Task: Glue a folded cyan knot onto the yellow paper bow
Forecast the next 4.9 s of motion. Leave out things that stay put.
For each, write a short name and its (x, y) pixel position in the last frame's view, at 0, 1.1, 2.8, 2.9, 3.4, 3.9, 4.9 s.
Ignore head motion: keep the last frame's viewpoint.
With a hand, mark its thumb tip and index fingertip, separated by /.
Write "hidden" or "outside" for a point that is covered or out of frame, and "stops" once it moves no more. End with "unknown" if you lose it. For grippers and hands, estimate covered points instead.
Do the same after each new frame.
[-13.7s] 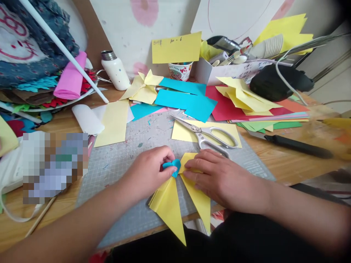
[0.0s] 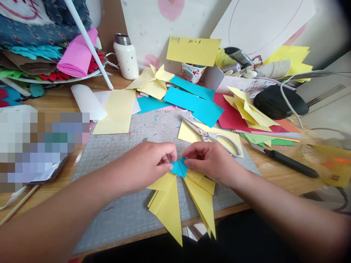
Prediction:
yellow paper bow: (178, 184) (180, 185) (178, 188) (179, 189) (187, 190) (189, 191) (191, 189)
left hand: (168, 164)/(172, 167) (147, 205)/(173, 186) (166, 184)/(170, 189) (167, 184)/(172, 186) (166, 183)/(180, 175) (164, 185)/(181, 175) (161, 183)/(181, 177)
right hand: (183, 164)/(184, 161) (184, 167)/(185, 168) (184, 177)/(189, 185) (187, 178)/(185, 182) (209, 169)/(194, 168) (218, 189)/(208, 191) (210, 176)/(203, 180)

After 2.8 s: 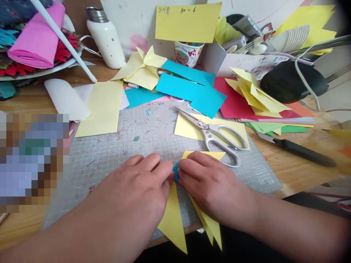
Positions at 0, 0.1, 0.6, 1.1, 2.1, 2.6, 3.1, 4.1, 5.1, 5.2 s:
folded cyan paper knot: (176, 172) (178, 173) (180, 169) (181, 170) (181, 167) (181, 167) (181, 167) (178, 175) (175, 169) (176, 172)
yellow paper bow: (177, 192) (177, 194) (188, 200) (190, 201) (193, 199) (189, 194) (189, 194) (181, 200) (187, 204) (184, 196)
left hand: (163, 189)/(168, 193) (164, 189)/(170, 190) (162, 188)/(178, 177) (161, 191)/(180, 176) (156, 189)/(180, 179) (155, 191)/(180, 179) (149, 192)/(180, 179) (155, 196)/(175, 183) (174, 176)/(171, 168) (175, 179)/(171, 171)
right hand: (183, 179)/(189, 188) (185, 181)/(185, 184) (211, 170)/(193, 170) (222, 193)/(211, 194) (212, 178)/(204, 181) outside unknown

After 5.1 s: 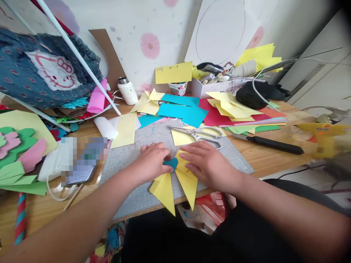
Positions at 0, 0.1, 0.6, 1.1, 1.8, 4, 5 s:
folded cyan paper knot: (172, 163) (172, 163) (168, 158) (166, 169) (198, 178) (155, 148) (153, 128)
yellow paper bow: (174, 175) (175, 174) (172, 169) (180, 177) (197, 203) (163, 155) (156, 120)
left hand: (171, 167)/(169, 162) (171, 168)/(169, 163) (173, 162)/(165, 156) (167, 170)/(159, 174) (170, 173)/(193, 187) (156, 147)/(157, 152) (148, 147)/(154, 133)
right hand: (187, 165)/(180, 159) (197, 159)/(189, 152) (210, 150)/(200, 135) (210, 183)/(192, 160) (231, 204)/(210, 191) (184, 148)/(187, 154) (148, 137)/(159, 134)

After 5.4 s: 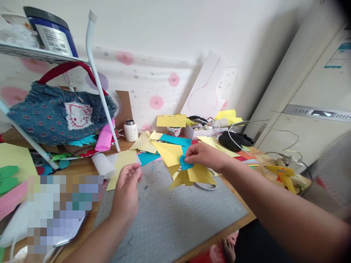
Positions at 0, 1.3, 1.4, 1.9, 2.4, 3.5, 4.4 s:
folded cyan paper knot: (185, 162) (165, 185) (166, 185) (157, 180) hidden hidden hidden
yellow paper bow: (184, 168) (167, 195) (169, 195) (160, 189) hidden (115, 163) (115, 163)
red paper sheet: (241, 154) (241, 154) (241, 154) (241, 154) (215, 154) (222, 180) (156, 221)
silver scissors: (206, 183) (206, 183) (206, 183) (206, 183) (206, 183) (206, 183) (196, 173)
left hand: (141, 168)/(141, 167) (156, 183)/(159, 177) (164, 195)/(167, 184) (157, 185)/(161, 179) unknown
right hand: (185, 161)/(188, 162) (178, 165)/(176, 164) (193, 165)/(191, 164) (218, 169)/(214, 170) (207, 165)/(208, 166) (215, 213)/(203, 211) (200, 173)/(198, 168)

